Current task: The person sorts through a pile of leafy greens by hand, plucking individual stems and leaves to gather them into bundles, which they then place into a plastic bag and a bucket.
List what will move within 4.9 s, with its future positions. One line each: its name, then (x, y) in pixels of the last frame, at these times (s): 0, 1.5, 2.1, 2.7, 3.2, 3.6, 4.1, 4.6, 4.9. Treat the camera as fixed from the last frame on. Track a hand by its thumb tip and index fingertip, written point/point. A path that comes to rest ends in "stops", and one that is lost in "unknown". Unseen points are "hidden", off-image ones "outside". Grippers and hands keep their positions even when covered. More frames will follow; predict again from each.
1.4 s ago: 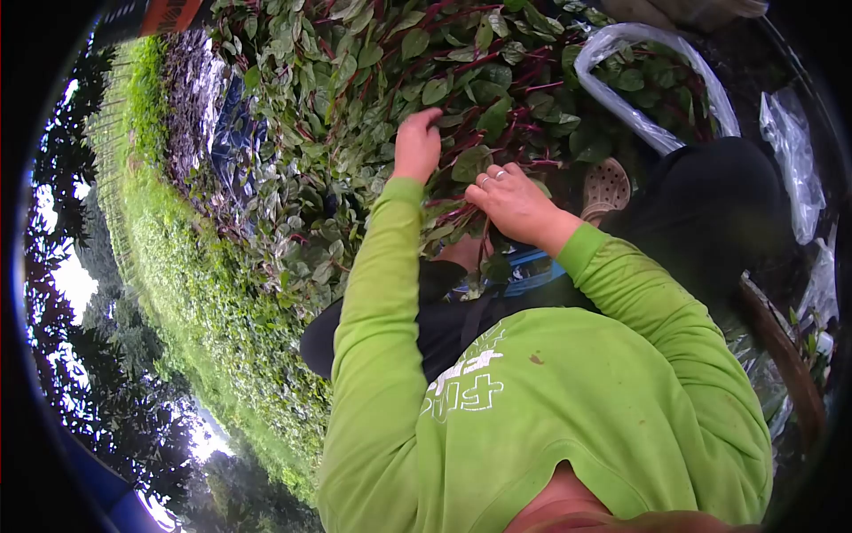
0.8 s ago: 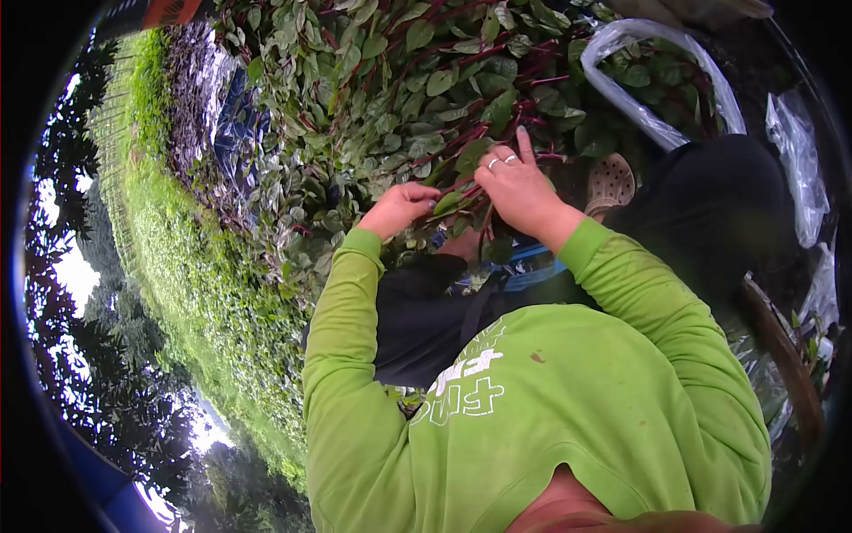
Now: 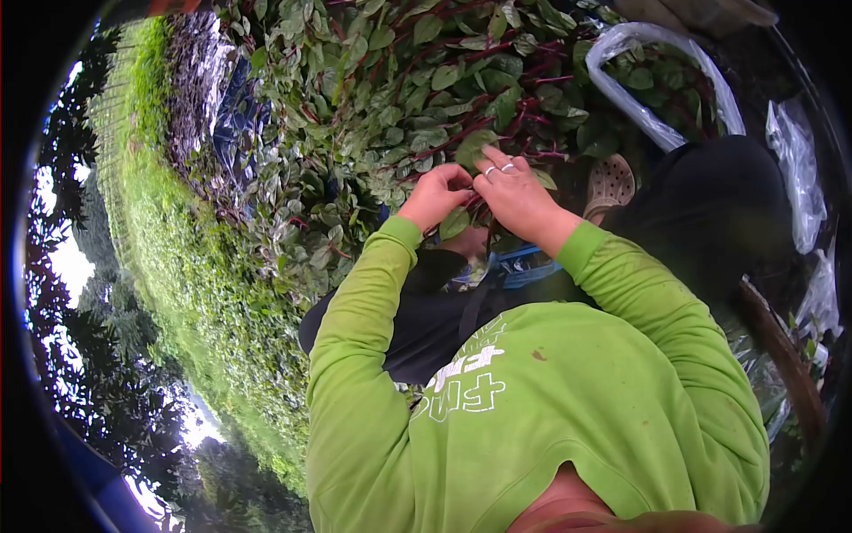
bunch of red-stemmed leafy greens: (475, 197) (477, 201) (480, 198) (484, 193) (482, 201) (480, 207) (493, 204) (485, 203) (486, 204)
left hand: (470, 195)/(470, 183) (462, 180)/(469, 168) (450, 196)/(447, 164) (387, 157)/(399, 154) (437, 163)/(435, 152) (473, 183)/(454, 140) (487, 151)/(477, 122) (490, 156)/(492, 149) (482, 143)/(486, 141)
right hand: (487, 192)/(481, 185) (487, 196)/(484, 183) (497, 194)/(495, 185) (505, 194)/(504, 187) (499, 199)/(496, 191) (486, 205)/(478, 193) (504, 202)/(504, 197) (504, 199)/(502, 192) (502, 193)/(500, 184)

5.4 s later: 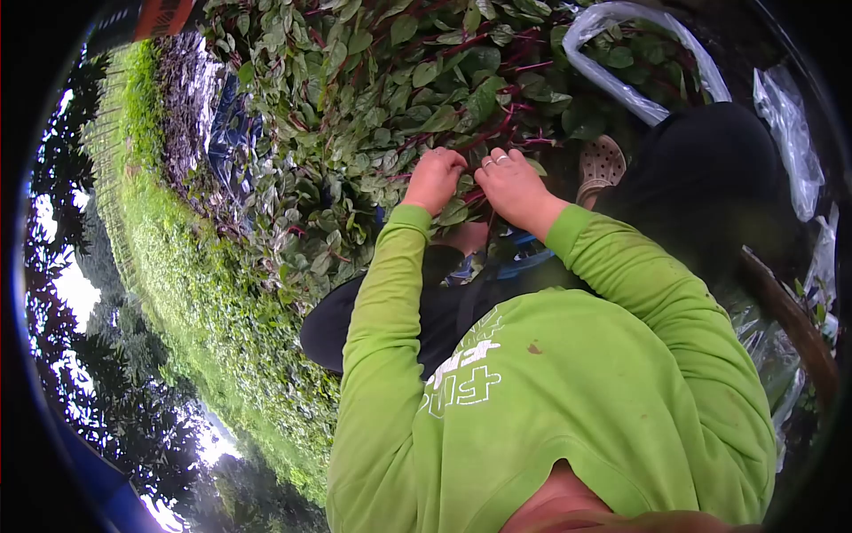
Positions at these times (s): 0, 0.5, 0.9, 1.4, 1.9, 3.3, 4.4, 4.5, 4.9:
bunch of red-stemmed leafy greens: (475, 195) (475, 197) (485, 201) (473, 211) (474, 198) (471, 187) (491, 207) stops
left hand: (459, 170)/(463, 165) (464, 181)/(469, 171) (493, 156)/(489, 140) (423, 148)/(422, 128) (404, 134)/(410, 121) (463, 176)/(461, 157) (497, 141)/(499, 127) (501, 142)/(499, 129) (482, 177)/(484, 179)
right hand: (489, 186)/(488, 179) (486, 179)/(483, 170) (500, 193)/(497, 186) (485, 197)/(481, 192) (491, 183)/(487, 178) (484, 171)/(481, 161) (503, 196)/(500, 191) stops

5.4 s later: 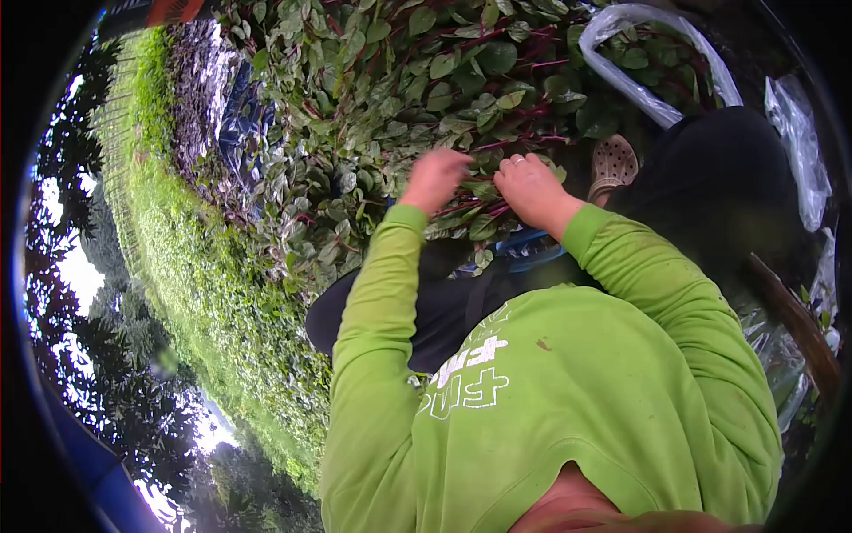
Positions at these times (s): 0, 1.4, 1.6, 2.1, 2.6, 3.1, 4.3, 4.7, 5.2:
left hand: (457, 168)/(463, 156) (495, 120)/(495, 109) (478, 106)/(478, 97) (454, 196)/(467, 189) (480, 153)/(480, 139) (484, 184)/(496, 192) (428, 195)/(441, 184) (488, 151)/(489, 155) (526, 146)/(511, 145)
right hand: (509, 197)/(507, 183) (514, 205)/(510, 190) (515, 200)/(510, 188) (508, 220)/(494, 191) (507, 222)/(498, 197) (511, 211)/(512, 189) (506, 191)/(500, 183) (494, 199)/(487, 186) (493, 200)/(486, 182)

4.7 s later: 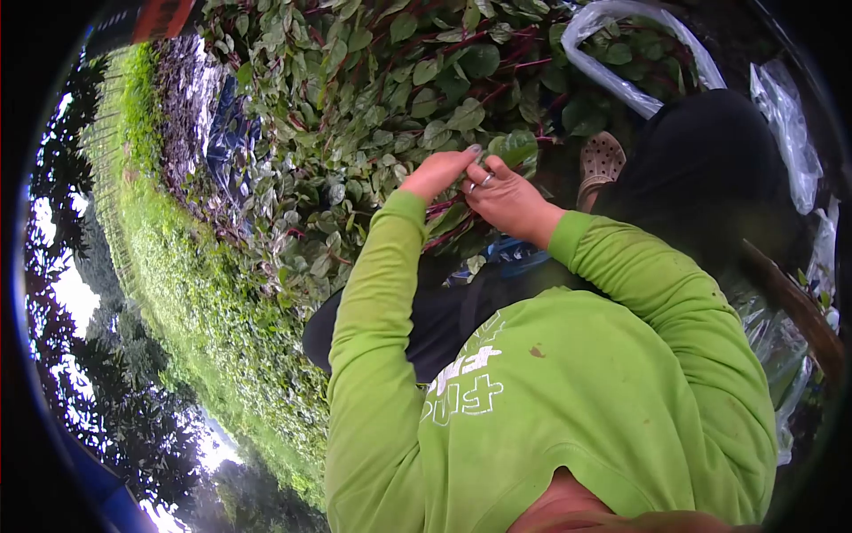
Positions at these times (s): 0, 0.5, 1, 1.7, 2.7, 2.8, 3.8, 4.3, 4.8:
left hand: (474, 155)/(476, 159) (512, 148)/(498, 148) (519, 166)/(521, 148) (380, 117)/(370, 109) (395, 145)/(398, 129) (471, 146)/(484, 133) (465, 165)/(465, 161) (443, 140)/(434, 155) (509, 147)/(501, 154)

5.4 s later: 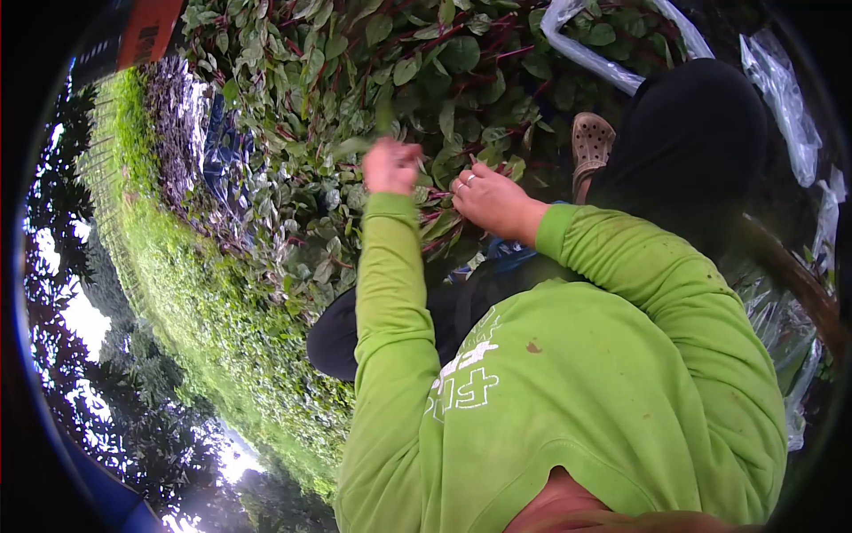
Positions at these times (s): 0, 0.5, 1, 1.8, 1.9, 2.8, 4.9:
bunch of red-stemmed leafy greens: (459, 209) (450, 220) (470, 199) (479, 197) (478, 197) (472, 209) (458, 215)
left hand: (385, 138)/(387, 137) (424, 176)/(413, 192) (453, 101)/(451, 89) (485, 81)/(486, 67) (487, 91)/(490, 78) (485, 119)/(486, 115) (450, 172)/(464, 180)
right hand: (471, 206)/(468, 200) (471, 217)/(448, 192) (486, 200)/(478, 175) (496, 221)/(482, 180) (499, 223)/(471, 175) (490, 226)/(481, 196) (482, 217)/(463, 188)

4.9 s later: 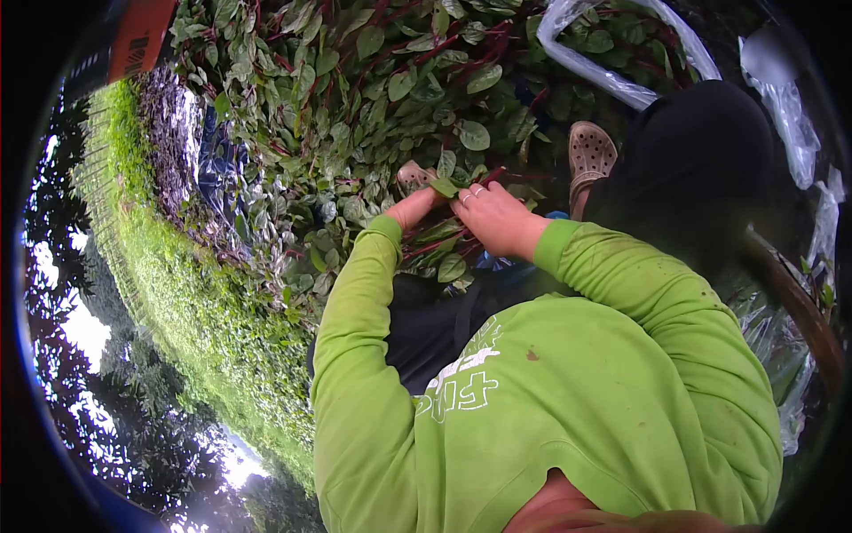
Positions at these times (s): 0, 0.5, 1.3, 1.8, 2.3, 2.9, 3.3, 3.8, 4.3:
bunch of red-stemmed leafy greens: (455, 231) (458, 230) (446, 237) (457, 236) (466, 236) (439, 246) stops
left hand: (446, 187)/(460, 194) (449, 169)/(444, 171) (389, 170)/(390, 159) (431, 217)/(446, 216) (484, 163)/(460, 142) (406, 195)/(416, 179) (410, 216)/(420, 206) (385, 189)/(378, 191) (450, 210)/(444, 217)
right hand: (480, 233)/(460, 204) (485, 245)/(471, 218) (486, 251)/(465, 218) (484, 247)/(468, 215) (492, 252)/(475, 225) (475, 247)/(439, 222) (478, 247)/(455, 222) (469, 248)/(455, 228) (468, 246)/(457, 227)

